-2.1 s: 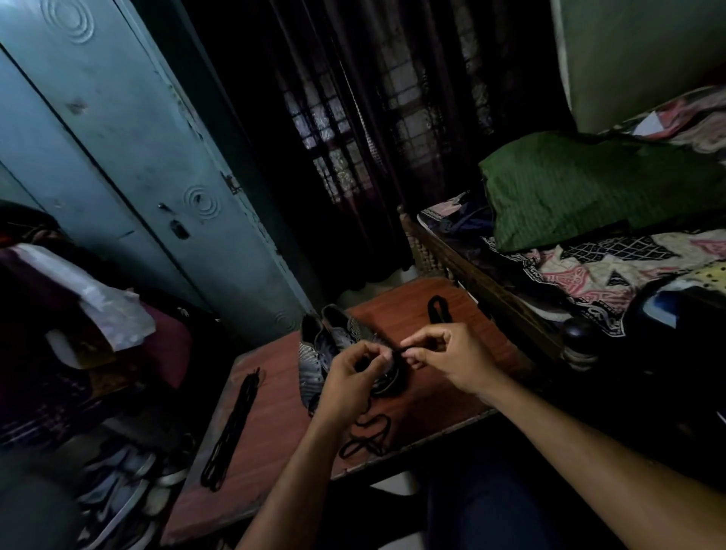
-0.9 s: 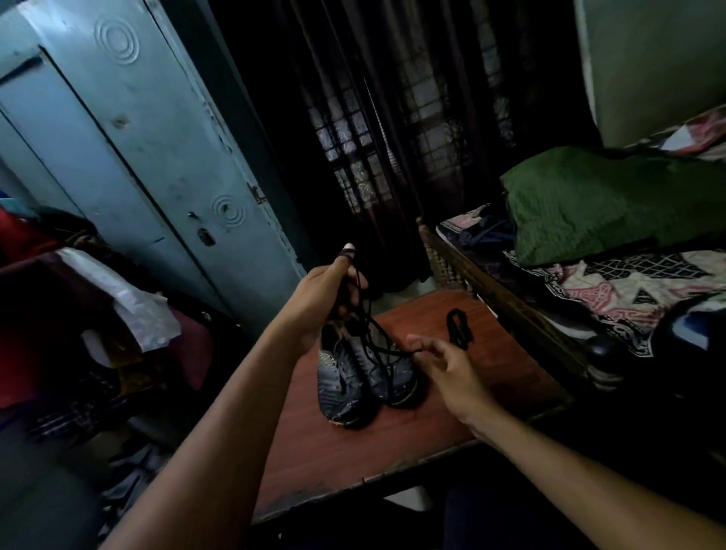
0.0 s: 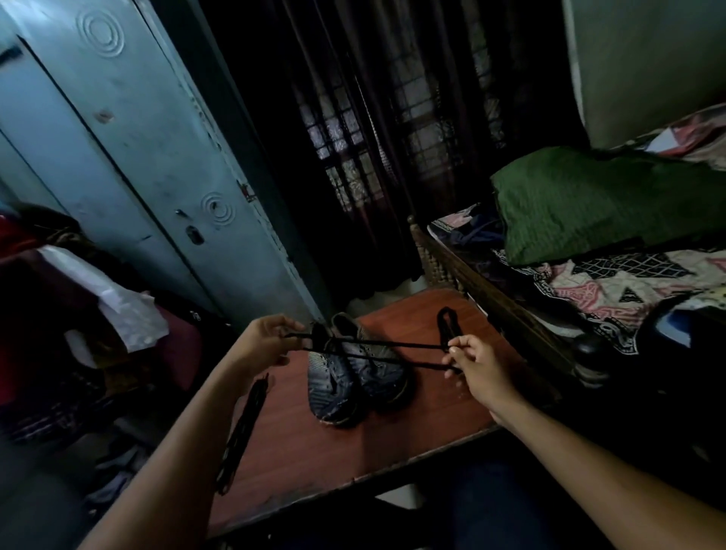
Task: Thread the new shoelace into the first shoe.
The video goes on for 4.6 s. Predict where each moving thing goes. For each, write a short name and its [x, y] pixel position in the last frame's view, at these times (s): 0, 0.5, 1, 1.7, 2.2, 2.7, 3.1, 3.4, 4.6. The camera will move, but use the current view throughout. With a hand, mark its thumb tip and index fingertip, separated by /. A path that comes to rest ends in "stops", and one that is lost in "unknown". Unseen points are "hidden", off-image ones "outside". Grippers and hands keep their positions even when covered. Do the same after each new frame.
black shoelace: [374, 349] [367, 371] [317, 309] [342, 338] [344, 348] [347, 355] [354, 366] [359, 364] [366, 367]
gray and black patterned shoe: [330, 379] [330, 379] [330, 379] [330, 379] [330, 379] [333, 390] [344, 402] [356, 400] [356, 402]
gray and black patterned shoe: [371, 359] [371, 359] [371, 359] [370, 333] [359, 319] [386, 335] stops
left hand: [305, 344]/[302, 335] [293, 373]/[293, 374] [271, 305]/[268, 302] [308, 331]/[314, 328] [295, 353]/[287, 335] [351, 407]/[334, 371] [382, 418]/[380, 404] [379, 413]/[380, 413] [367, 408]/[373, 410]
right hand: [454, 349]/[449, 350] [448, 366]/[444, 368] [370, 306]/[365, 308] [378, 350]/[375, 350] [361, 342]/[357, 340] [376, 386]/[369, 384] [384, 406]/[379, 405] [387, 397]/[381, 397] [413, 363]/[405, 351]

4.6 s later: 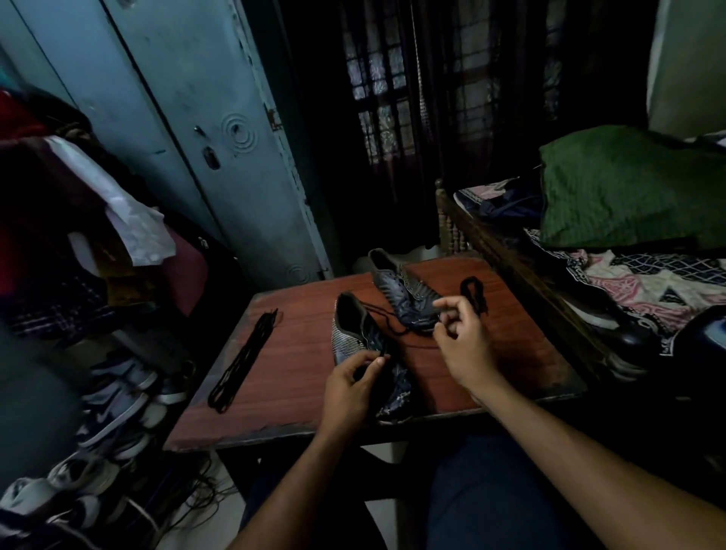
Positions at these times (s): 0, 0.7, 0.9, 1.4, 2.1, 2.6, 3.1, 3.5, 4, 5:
left hand: [381, 360]/[388, 363] [371, 384]/[376, 340] [381, 377]/[373, 335] [386, 371]/[373, 330] [383, 377]/[378, 336] [385, 379]/[380, 327] [386, 371]/[383, 334] [394, 374]/[390, 340] [369, 380]/[386, 355] [386, 382]/[384, 369]
right hand: [438, 324]/[433, 309] [405, 348]/[404, 347] [402, 357]/[396, 356] [405, 366]/[408, 366] [395, 367]/[398, 365] [399, 367]/[401, 366] [396, 366]/[394, 359] [398, 377]/[390, 367] [397, 363]/[391, 359] [402, 368]/[395, 366]

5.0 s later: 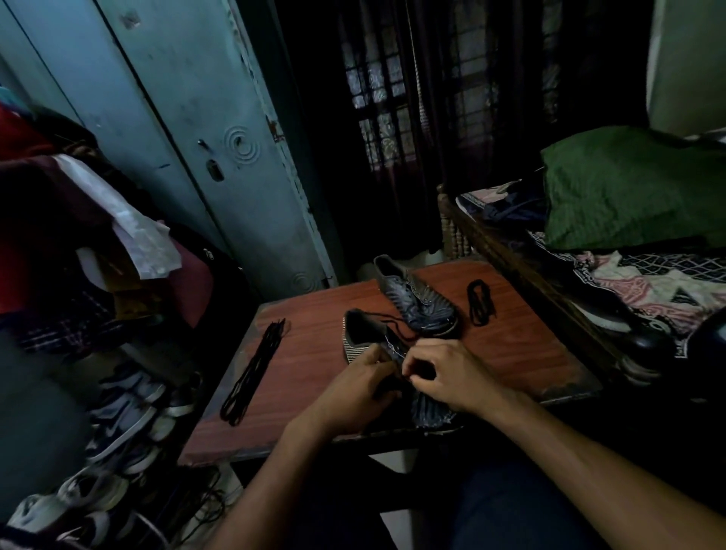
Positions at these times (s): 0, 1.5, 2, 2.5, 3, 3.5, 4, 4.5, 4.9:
black shoelace: [391, 323] [348, 326] [362, 324] [366, 322] [371, 324] [397, 322] [376, 322] stops
gray and black patterned shoe: [392, 361] [394, 365] [396, 362] [396, 364] [400, 361] [377, 354] [365, 353] stops
left hand: [396, 391]/[394, 378] [393, 398]/[394, 372] [389, 389]/[382, 379] [389, 391]/[385, 382] [387, 387]/[388, 376] [368, 374]/[365, 378] [359, 378]/[351, 380] [351, 374]/[344, 378] [353, 371]/[347, 366]
right hand: [412, 377]/[405, 375] [407, 382]/[404, 383] [399, 384]/[399, 383] [399, 384]/[401, 387] [396, 387]/[400, 386] [380, 373]/[377, 379] [411, 365]/[399, 369] [414, 354]/[409, 358] [436, 397]/[433, 368]

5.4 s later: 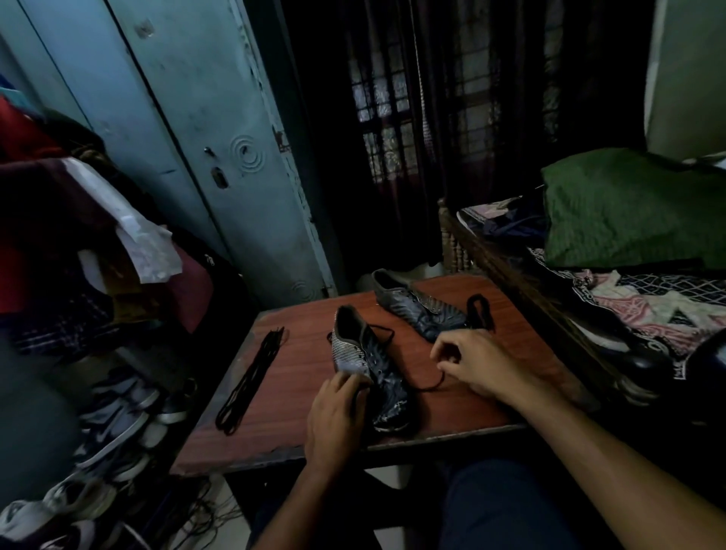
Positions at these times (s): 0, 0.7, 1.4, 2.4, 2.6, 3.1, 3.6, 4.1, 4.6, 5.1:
black shoelace: [429, 386] [388, 332] [389, 331] [387, 331] [388, 332] [387, 333] [371, 323] [358, 319] [333, 292] [345, 301]
gray and black patterned shoe: [372, 366] [378, 363] [386, 365] [386, 367] [386, 368] [384, 366] [375, 344] [356, 373] [346, 372] [336, 381]
left hand: [367, 391]/[370, 389] [393, 385]/[397, 381] [397, 382]/[396, 340] [402, 380]/[398, 353] [404, 381]/[398, 355] [399, 384]/[392, 363] [392, 343]/[370, 310] [365, 358]/[349, 359] [355, 366]/[340, 358] [340, 376]/[340, 361]
right hand: [438, 365]/[432, 362] [407, 388]/[409, 377] [408, 381]/[409, 362] [411, 378]/[403, 368] [410, 380]/[404, 369] [406, 370]/[408, 367] [377, 318]/[378, 315] [365, 293]/[369, 291] [345, 215]/[349, 217] [373, 237]/[378, 242]

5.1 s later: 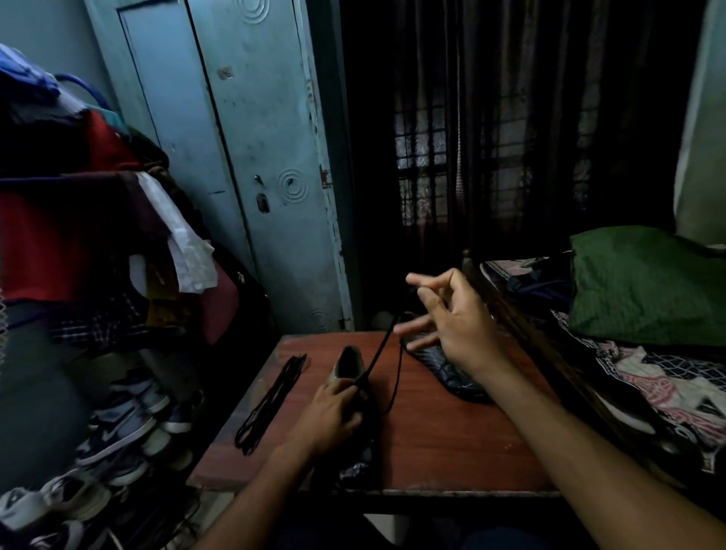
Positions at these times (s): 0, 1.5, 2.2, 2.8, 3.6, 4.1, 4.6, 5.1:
black shoelace: [386, 342] [406, 352] [446, 357] [451, 361] [466, 378] [458, 363] [411, 303] [453, 362]
gray and black patterned shoe: [357, 417] [371, 424] [385, 436] [377, 448] [410, 437] [406, 424] [367, 396] [430, 394]
left hand: [362, 413]/[362, 397] [347, 368]/[337, 362] [354, 360]/[358, 361] [340, 349]/[344, 357] [381, 378]/[391, 344] [413, 433]/[390, 416] [350, 395]/[361, 360] [478, 295]/[478, 281]
right hand: [421, 288]/[425, 293] [503, 230]/[504, 232] [481, 282]/[483, 283] [474, 297]/[479, 298] [462, 302]/[465, 305] [463, 296]/[466, 297] [465, 212]/[467, 214] [483, 285]/[487, 285]

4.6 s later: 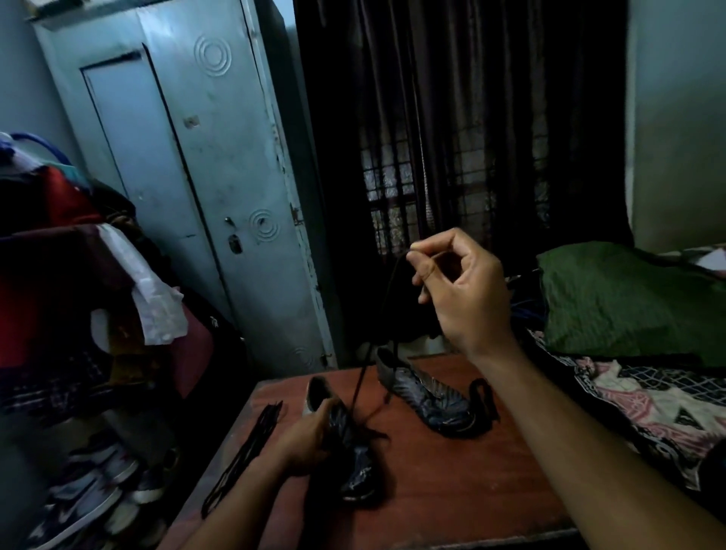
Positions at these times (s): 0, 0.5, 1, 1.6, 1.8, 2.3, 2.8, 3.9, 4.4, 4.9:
black shoelace: [370, 349] [416, 410] [417, 430] [413, 434] [408, 438] [418, 434] [426, 429] [404, 426] [391, 426] [393, 416]
gray and black patterned shoe: [345, 445] [387, 454] [387, 454] [387, 454] [387, 454] [387, 454] [387, 454] [396, 478] [448, 503] [448, 503]
left hand: [327, 445]/[337, 404] [435, 336]/[434, 321] [431, 328]/[442, 317] [431, 344]/[440, 339] [429, 362]/[437, 353] [436, 363]/[453, 351] [432, 350]/[448, 340] [381, 443]/[366, 440] [385, 420]/[383, 410] [379, 455]/[375, 443]
right hand: [414, 253]/[416, 255] [439, 324]/[443, 325] [449, 323]/[450, 313] [428, 351]/[428, 366] [426, 365]/[417, 380] [430, 371]/[421, 387] [441, 357]/[433, 404] [385, 436]/[401, 456] [399, 408]/[415, 450] [450, 346]/[454, 384]

